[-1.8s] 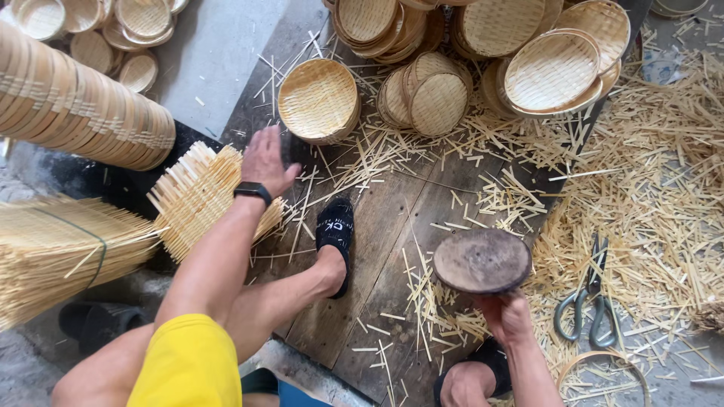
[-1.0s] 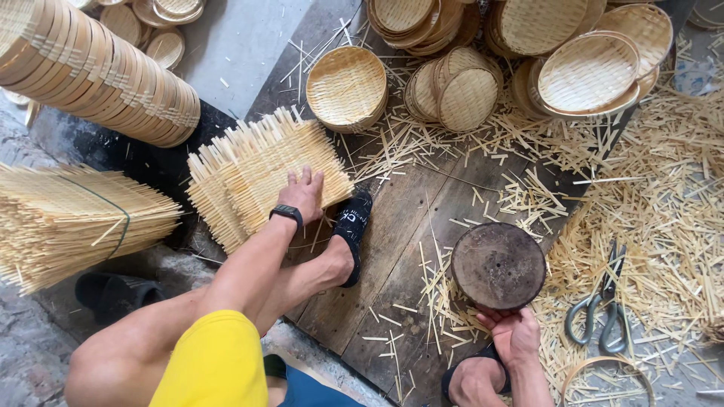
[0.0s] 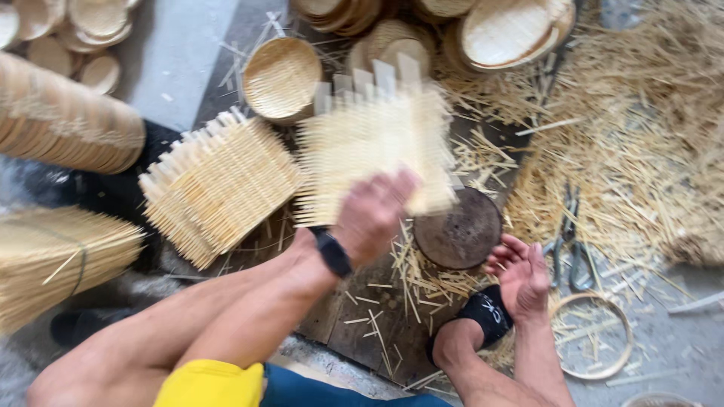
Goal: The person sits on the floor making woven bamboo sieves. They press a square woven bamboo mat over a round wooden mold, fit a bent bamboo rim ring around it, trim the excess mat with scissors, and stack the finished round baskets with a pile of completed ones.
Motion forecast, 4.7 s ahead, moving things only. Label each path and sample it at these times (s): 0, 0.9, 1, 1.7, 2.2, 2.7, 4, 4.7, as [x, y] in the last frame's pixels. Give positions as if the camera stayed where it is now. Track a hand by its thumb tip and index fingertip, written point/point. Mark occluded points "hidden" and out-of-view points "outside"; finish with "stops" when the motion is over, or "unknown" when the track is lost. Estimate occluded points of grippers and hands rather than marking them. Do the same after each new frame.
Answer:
woven bamboo mat: [373, 153] [468, 227] [462, 224] [424, 236] stops
bamboo rim ring: [590, 336] [590, 336] [590, 336] [587, 360] [487, 255] [454, 329] [447, 272] [418, 244]
left hand: [393, 201]/[409, 181] [460, 209]/[449, 201] [458, 207]/[446, 197] [423, 213]/[381, 175] [523, 216]/[521, 222] [505, 264]/[482, 316] [382, 258]/[362, 288] [358, 236]/[356, 232]
right hand: [541, 249]/[507, 242] [523, 239]/[528, 233] [519, 235]/[525, 231] [573, 376]/[577, 377] [546, 323]/[566, 305] [493, 344]/[500, 334] [546, 355]/[519, 379] [460, 286]/[466, 282]

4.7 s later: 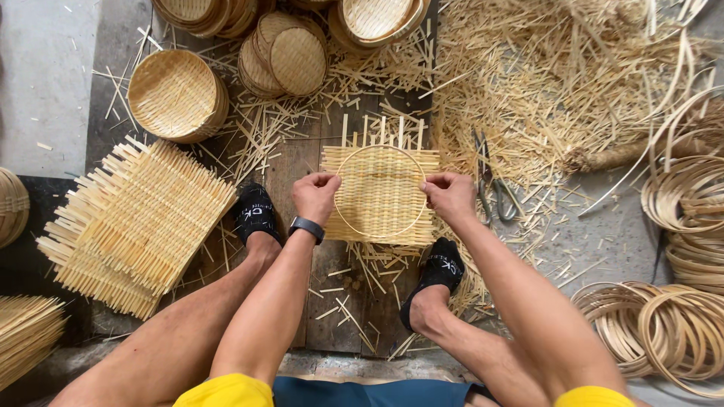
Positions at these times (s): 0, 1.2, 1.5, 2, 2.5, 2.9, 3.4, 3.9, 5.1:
woven bamboo mat: [380, 192] [380, 192] [380, 192] [380, 192] [398, 183] [385, 197] [385, 185] [379, 170] [376, 183]
bamboo rim ring: [381, 191] [386, 192] [383, 184] [380, 181] [384, 153] [384, 150] [392, 153] [397, 156] [398, 149]
large metal scissors: [489, 181] [489, 181] [489, 181] [489, 181] [489, 181] [489, 181] [489, 181] [489, 181] [489, 145]
left hand: [338, 177]/[335, 176] [348, 187]/[342, 181] [345, 182]/[340, 175] [345, 175]/[338, 167] [377, 120]/[379, 119] [381, 115]/[382, 118] [401, 133]/[391, 117] [380, 201]/[391, 195] [404, 177]/[397, 132]
right hand: [421, 186]/[424, 183] [423, 185]/[425, 181] [423, 179]/[424, 177] [397, 182]/[409, 156] [359, 206]/[361, 165] [386, 119]/[383, 118] [466, 83]/[454, 88] [496, 177]/[499, 174] [481, 146]/[489, 153]

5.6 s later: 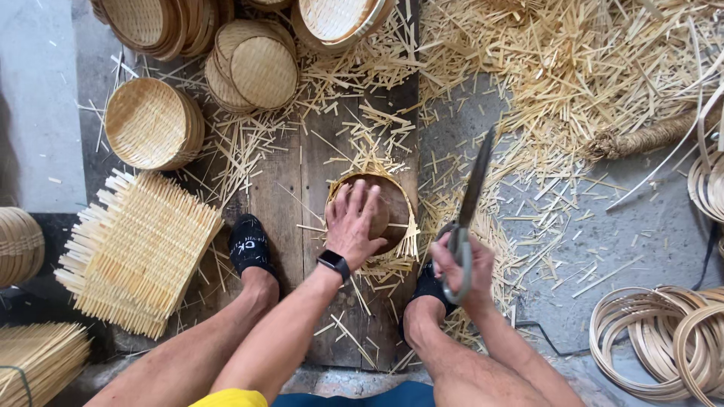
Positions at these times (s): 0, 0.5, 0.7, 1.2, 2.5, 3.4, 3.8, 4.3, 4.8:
large metal scissors: [466, 220] [444, 225] [436, 217] [433, 207] [428, 195] [430, 202] [428, 199] [425, 194] [438, 197]
left hand: [382, 244]/[375, 189] [389, 234]/[380, 192] [397, 235]/[384, 195] [398, 240]/[386, 196] [391, 230]/[341, 183] [392, 241]/[368, 195] [386, 251]/[376, 198] [393, 246]/[379, 196] [394, 237]/[366, 188]
right hand: [431, 245]/[434, 248] [437, 244]/[463, 240] [446, 237]/[467, 224] [444, 220]/[463, 214] [456, 202]/[461, 196] [452, 211]/[460, 197] [450, 208]/[459, 195] [446, 203]/[454, 190] [438, 215]/[463, 202]

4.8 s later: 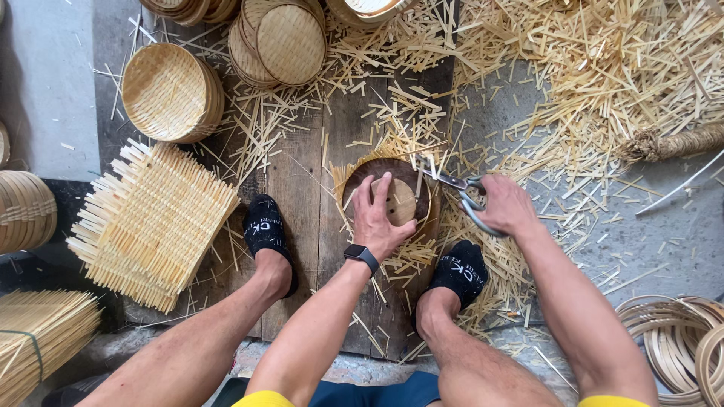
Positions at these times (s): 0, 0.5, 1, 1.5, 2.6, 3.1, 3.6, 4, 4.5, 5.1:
round wooden mold: [396, 199] [400, 199] [402, 205] [400, 206] [398, 208] [395, 205] [392, 207] [394, 205] [401, 224] [401, 224]
woven bamboo mat: [388, 198] [391, 199] [393, 201] [393, 201] [390, 207] [390, 208] [386, 208] [389, 208] [401, 221] [401, 221]
bamboo rim ring: [388, 199] [391, 201] [393, 204] [393, 203] [390, 207] [389, 208] [385, 208] [389, 208] [401, 220] [402, 221]
large metal scissors: [458, 187] [459, 194] [456, 191] [453, 188] [457, 189] [457, 189] [453, 188] [500, 166] [512, 167] [512, 167]
left hand: [411, 224]/[387, 173] [418, 222]/[386, 174] [415, 231]/[400, 178] [406, 238]/[408, 185] [396, 243]/[411, 192] [409, 240]/[399, 178] [386, 243]/[408, 194] [407, 240]/[403, 182] [409, 172]/[400, 172] [385, 163]/[372, 158]
right hand: [457, 205]/[483, 193] [483, 203]/[489, 200] [465, 204]/[485, 193] [471, 196]/[481, 186] [478, 194]/[486, 188] [480, 195]/[489, 189] [478, 187]/[484, 185] [490, 183]/[515, 191] [430, 212]/[435, 207] [432, 220]/[441, 218]

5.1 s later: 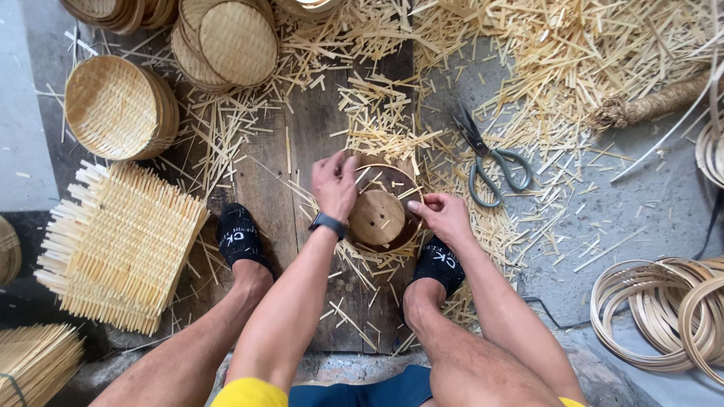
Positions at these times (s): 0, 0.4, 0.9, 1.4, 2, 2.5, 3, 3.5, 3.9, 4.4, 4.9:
round wooden mold: [380, 211] [378, 211] [377, 201] [376, 211] [402, 205] [428, 209] [374, 168] [400, 175] [397, 174] [392, 174] [364, 154]
woven bamboo mat: [380, 210] [378, 211] [377, 201] [360, 201] [356, 193] [329, 179] [142, 78] [63, 60] [60, 66] [53, 65] [55, 104]
bamboo rim ring: [380, 209] [377, 212] [375, 202] [362, 208] [353, 194] [327, 178] [126, 76] [48, 57] [49, 64] [48, 64] [55, 104]
woven bamboo mat: [130, 240] [130, 240] [130, 240] [130, 240] [130, 240] [130, 240] [130, 240] [130, 240] [130, 240] [130, 240] [133, 207]
left hand: [355, 153]/[343, 149] [343, 200]/[335, 199] [356, 224]/[360, 225] [342, 214]/[338, 198] [314, 167]/[330, 187] [386, 195]/[370, 173] [193, 140]/[199, 127] [145, 118]/[139, 95] [146, 124]/[140, 100] [129, 111]/[140, 109] [185, 226]/[146, 214]
right hand: [410, 205]/[418, 202] [414, 213]/[416, 214] [405, 225]/[405, 222] [393, 228]/[424, 182] [428, 205]/[403, 188] [462, 214]/[436, 198] [404, 188]/[395, 176] [446, 185]/[428, 198] [438, 182]/[417, 188] [432, 182]/[414, 187] [382, 184]/[373, 200]

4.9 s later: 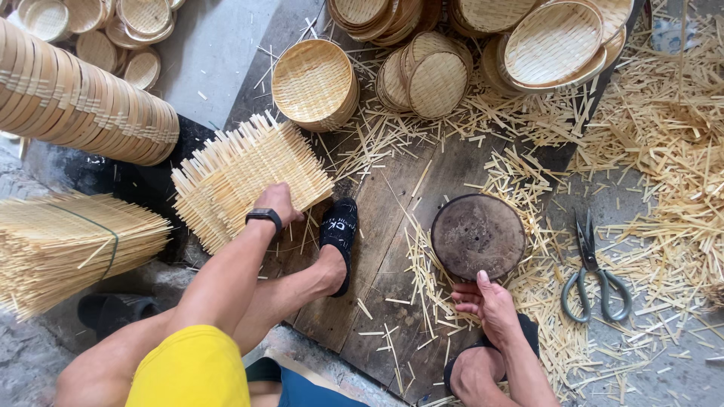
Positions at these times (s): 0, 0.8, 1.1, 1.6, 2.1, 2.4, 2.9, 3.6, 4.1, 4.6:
woven bamboo mat: [260, 177] [481, 251] [483, 256] [474, 264] [463, 276] [475, 267] stops
bamboo rim ring: hidden hidden hidden hidden hidden hidden outside outside [606, 322] [524, 381]
left hand: [303, 217]/[280, 192] [466, 304]/[477, 290] [446, 247]/[428, 210] [422, 246]/[410, 232] [387, 239]/[362, 206] [374, 222]/[343, 190] [362, 219]/[334, 188] [355, 208]/[329, 180] [528, 245]/[543, 259] [528, 276]/[531, 306]
right hand: [483, 272]/[463, 279] [550, 281]/[526, 270] [513, 278]/[519, 273] [497, 282]/[504, 279] outside outside outside outside outside/[617, 396] [550, 321]/[560, 309]

